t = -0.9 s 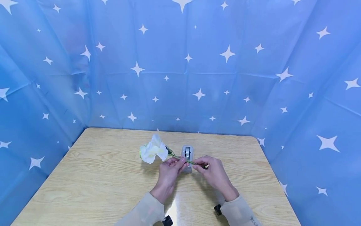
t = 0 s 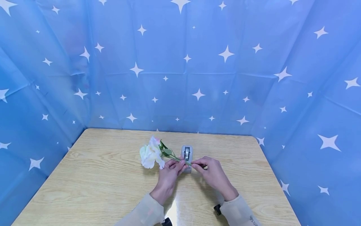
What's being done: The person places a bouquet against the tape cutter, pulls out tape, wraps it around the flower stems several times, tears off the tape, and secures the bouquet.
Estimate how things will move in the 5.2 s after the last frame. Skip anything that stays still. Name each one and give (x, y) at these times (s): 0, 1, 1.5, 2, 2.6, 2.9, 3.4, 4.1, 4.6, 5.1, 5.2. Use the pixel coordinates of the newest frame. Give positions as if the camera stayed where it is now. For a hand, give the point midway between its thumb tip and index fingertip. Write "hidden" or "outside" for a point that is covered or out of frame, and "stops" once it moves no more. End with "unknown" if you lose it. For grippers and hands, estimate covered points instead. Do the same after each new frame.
bouquet of pink, white and green flowers: (167, 153) (166, 156) (167, 159) (167, 161) stops
left hand: (188, 161) (187, 163) (187, 165) (187, 167) stops
right hand: (196, 166) (196, 168) (196, 170) (196, 172) (196, 173) (196, 171) (193, 167) (192, 171) (191, 172) (195, 176) (195, 176)

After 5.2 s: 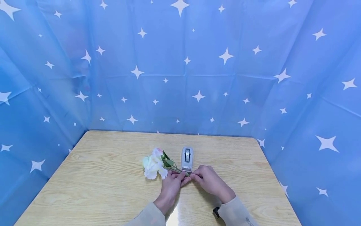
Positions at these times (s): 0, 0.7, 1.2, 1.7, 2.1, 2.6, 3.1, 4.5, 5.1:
bouquet of pink, white and green flowers: (168, 164) (164, 158) (164, 147) (166, 141) (167, 142) (168, 140) (169, 139) (169, 141) (170, 142)
left hand: (187, 171) (184, 165) (184, 158) (186, 158) (186, 158) (185, 157) (185, 158) (189, 159) (190, 161)
right hand: (195, 178) (196, 177) (194, 170) (194, 168) (192, 171) (191, 171) (190, 172) (189, 171) (190, 167)

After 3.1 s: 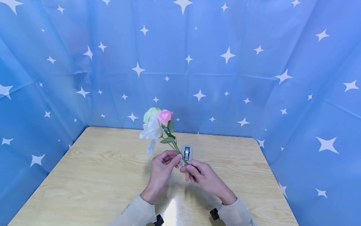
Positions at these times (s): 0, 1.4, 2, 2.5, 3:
left hand: (185, 156) (189, 157) (189, 159) stops

